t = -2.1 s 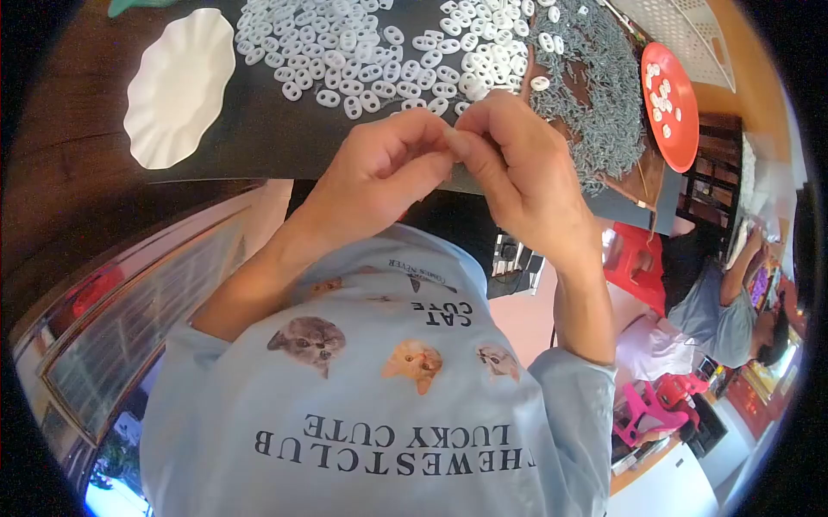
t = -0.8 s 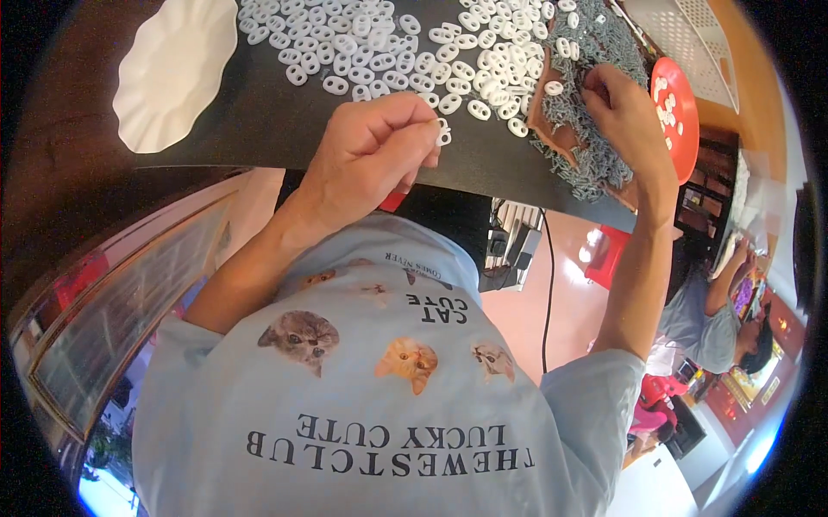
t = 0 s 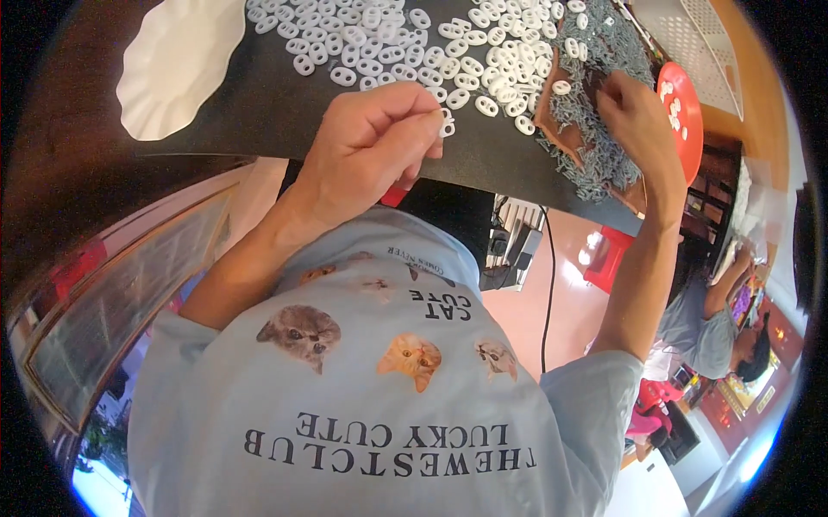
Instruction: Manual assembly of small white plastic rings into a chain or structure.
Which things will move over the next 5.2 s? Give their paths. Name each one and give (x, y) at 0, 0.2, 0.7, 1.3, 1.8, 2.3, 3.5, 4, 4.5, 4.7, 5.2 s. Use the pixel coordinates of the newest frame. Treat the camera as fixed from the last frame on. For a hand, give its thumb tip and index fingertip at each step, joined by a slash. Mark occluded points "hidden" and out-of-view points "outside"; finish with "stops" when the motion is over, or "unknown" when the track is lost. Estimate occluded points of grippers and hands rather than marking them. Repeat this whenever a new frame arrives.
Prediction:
small white plastic toggle insert: (446, 123) (432, 112) (450, 98) (426, 95) (431, 98) (424, 101) (432, 117) (431, 115) (434, 117) (440, 120) (419, 98)
white oval two-hole plastic shell: hidden hidden hidden hidden hidden hidden hidden (449, 4) (454, 9) outside (422, 77)
tiny grey metal spring: hidden hidden (468, 88) (450, 75) (442, 84) (424, 87) (447, 115) (446, 112) (448, 113) (456, 118) hidden
left hand: (429, 122)/(433, 145) (421, 106)/(430, 128) (422, 87)/(456, 103) (406, 86)/(431, 105) (424, 100)/(430, 125) (416, 100)/(422, 126) (422, 118)/(422, 139) (419, 117)/(422, 138) (419, 120)/(422, 140) (422, 124)/(430, 138) (401, 102)/(427, 110)
right hand: (603, 92)/(610, 90) (636, 105)/(639, 107) (487, 100)/(491, 88) (465, 70)/(468, 75) (448, 83)/(461, 92) (431, 91)/(443, 104) (471, 31)/(477, 23) outside (458, 10)/outside (444, 8)/outside (432, 80)/(431, 78)

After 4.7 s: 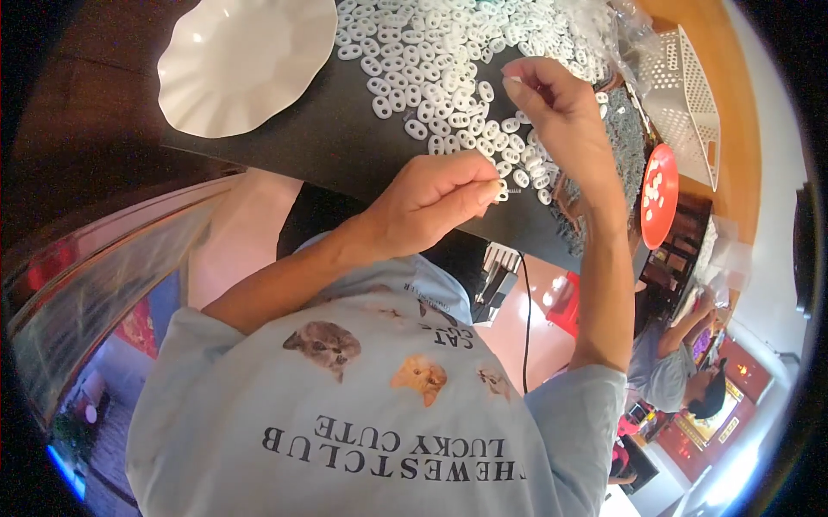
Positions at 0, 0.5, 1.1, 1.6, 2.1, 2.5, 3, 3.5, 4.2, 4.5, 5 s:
small white plastic toggle insert: (501, 190) (493, 171) (496, 177) (496, 181) (496, 179) (494, 181) (495, 181) (492, 181) (497, 198) (495, 201) hidden
white oval two-hole plastic shell: (514, 80) (495, 152) (519, 165) (515, 173) (514, 172) (513, 173) (506, 179) (500, 172) (504, 196) (501, 201) (495, 198)
left hand: (488, 192)/(488, 202) (481, 173)/(493, 181) (486, 178)/(489, 192) (487, 183)/(486, 196) (490, 180)/(484, 198) (487, 178)/(483, 199) (486, 181)/(486, 199) (486, 177)/(485, 198) (500, 186)/(492, 202) (493, 191)/(484, 209) (489, 183)/(476, 205)
right hand: (510, 89)/(513, 78) (501, 157)/(496, 152) (531, 158)/(519, 171) (528, 168)/(518, 178) (526, 167)/(516, 178) (522, 171)/(518, 182) (515, 175)/(510, 186) (499, 179)/(507, 172) (499, 209)/(513, 185) (495, 213)/(507, 189) (484, 201)/(503, 186)

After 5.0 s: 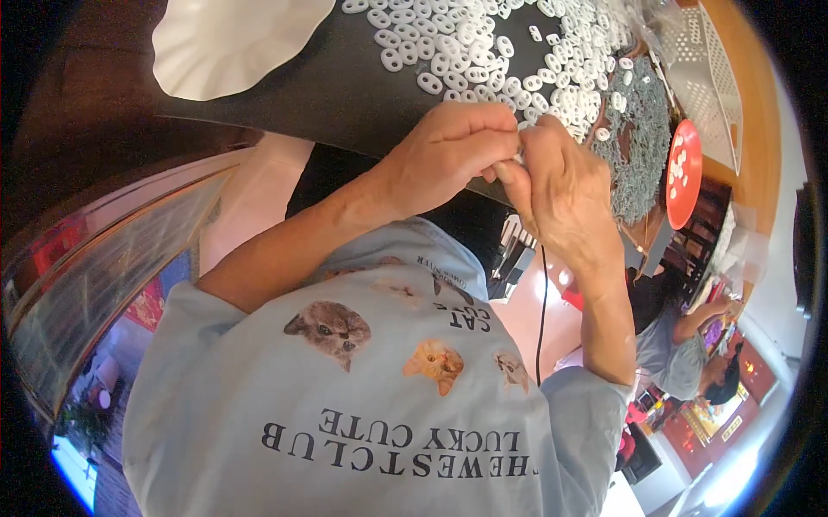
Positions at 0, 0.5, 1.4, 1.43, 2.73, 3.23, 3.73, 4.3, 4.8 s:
small white plastic toggle insert: (534, 32) (534, 32) (534, 32) (534, 32) hidden hidden (537, 33) (515, 36) (523, 42)
left hand: (511, 140)/(497, 166) (505, 152)/(494, 173) (515, 151)/(504, 170) (513, 156)/(503, 172) (79, 437)/(94, 450) (425, 274)/(440, 254) (505, 182)/(497, 179) (493, 165)/(488, 168) (488, 162)/(491, 164)
right hand: (506, 163)/(526, 146) (499, 169)/(516, 152) (510, 181)/(526, 160) (529, 176)/(544, 161) (529, 40)/(524, 25) (530, 55)/(524, 37) (551, 47)/(546, 31) (522, 48)/(532, 40) (528, 51)/(542, 44)

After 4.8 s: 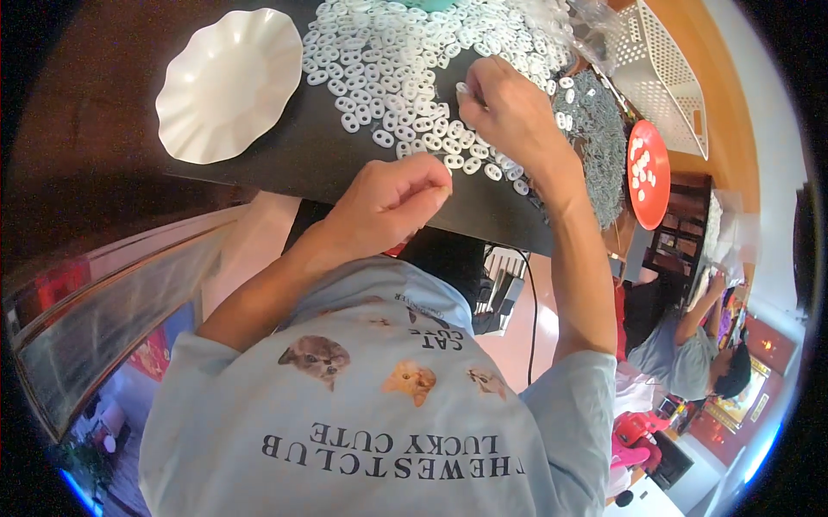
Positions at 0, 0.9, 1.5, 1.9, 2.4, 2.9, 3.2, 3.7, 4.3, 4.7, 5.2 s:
small white plastic toggle insert: (462, 88) (482, 143) (451, 160) (460, 144) (493, 195) (503, 200) (490, 190) (490, 187) (489, 188) (523, 185) (548, 181)
left hand: (439, 199)/(444, 200) (468, 156)/(467, 166) (451, 159)/(457, 169) (453, 155)/(454, 155) (469, 200)/(462, 197) (479, 204)/(472, 207) (462, 183)/(458, 198) (462, 182)/(456, 197) (463, 181)/(458, 197) (505, 175)/(500, 197) (531, 170)/(525, 194)
right hand: (469, 94)/(481, 85) (486, 140)/(493, 142) (481, 73)/(487, 67) (497, 142)/(491, 143) (492, 194)/(496, 189) (540, 201)/(540, 194) (584, 166)/(580, 153) (592, 163)/(590, 153) (589, 153)/(589, 145) (575, 172)/(578, 170) (550, 178)/(556, 173)

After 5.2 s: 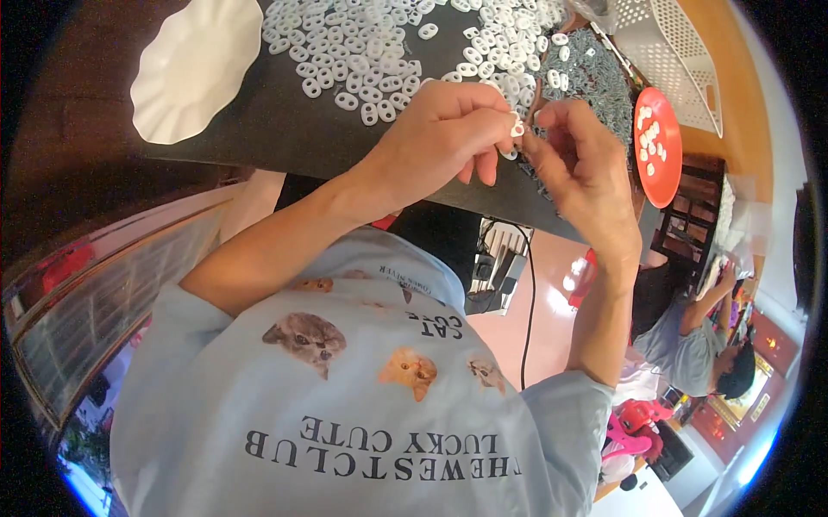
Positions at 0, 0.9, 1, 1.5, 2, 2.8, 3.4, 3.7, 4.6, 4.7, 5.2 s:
small white plastic toggle insert: (516, 127) (466, 133) (460, 134) (444, 136) (437, 128) (425, 126) (418, 126) (426, 131) stops
white oval two-hole plastic shell: (428, 31) (428, 31) (428, 31) (428, 31) (428, 31) (428, 31) (428, 31) (428, 31) (428, 31) (431, 33) (444, 54)
tiny grey metal spring: (529, 129) (476, 126) (469, 125) (448, 124) (449, 115) (425, 113) (424, 115) (433, 120) hidden hidden hidden
left hand: (509, 125)/(505, 154) (458, 137)/(456, 159) (451, 139)/(455, 157) (436, 139)/(435, 163) (430, 134)/(428, 158) (421, 126)/(419, 152) (415, 123)/(415, 152) (419, 131)/(416, 157) (424, 126)/(425, 152) stops
right hand: (538, 138)/(544, 131) (483, 130)/(488, 135) (477, 129)/(485, 136) (456, 125)/(468, 137) (457, 119)/(469, 131) (432, 116)/(443, 133) (432, 126)/(441, 137) (441, 123)/(451, 135) (451, 37)/(443, 23) (447, 36)/(435, 20) (487, 33)/(487, 26)

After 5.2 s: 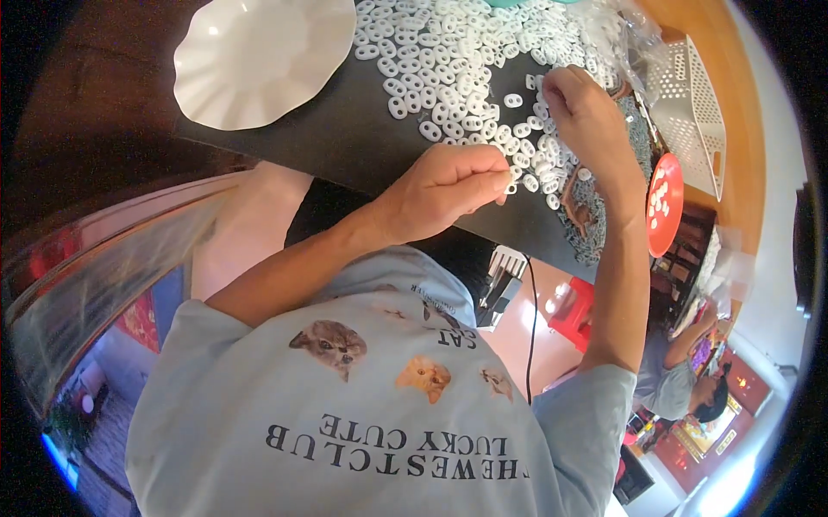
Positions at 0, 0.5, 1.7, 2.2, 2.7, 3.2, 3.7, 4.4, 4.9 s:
small white plastic toggle insert: (511, 185) (511, 183) (510, 175) (502, 161) (507, 185) (510, 181) stops
white oval two-hole plastic shell: (514, 100) (514, 100) (522, 97) (509, 161) (527, 175) (524, 175) (526, 175) (524, 170) (521, 170)
left hand: (508, 182)/(500, 202) (505, 180)/(500, 200) (503, 174)/(501, 195) (488, 154)/(497, 180) (500, 182)/(497, 204) (503, 181)/(498, 202) (508, 176)/(503, 199) (505, 172)/(500, 196) (504, 173)/(497, 198)
right hand: (557, 91)/(557, 84) (548, 87)/(547, 75) (523, 102)/(530, 95) (511, 172)/(504, 154) (532, 162)/(526, 164) (530, 166)/(525, 168) (532, 161)/(525, 172) (529, 159)/(523, 168) (527, 156)/(520, 170)

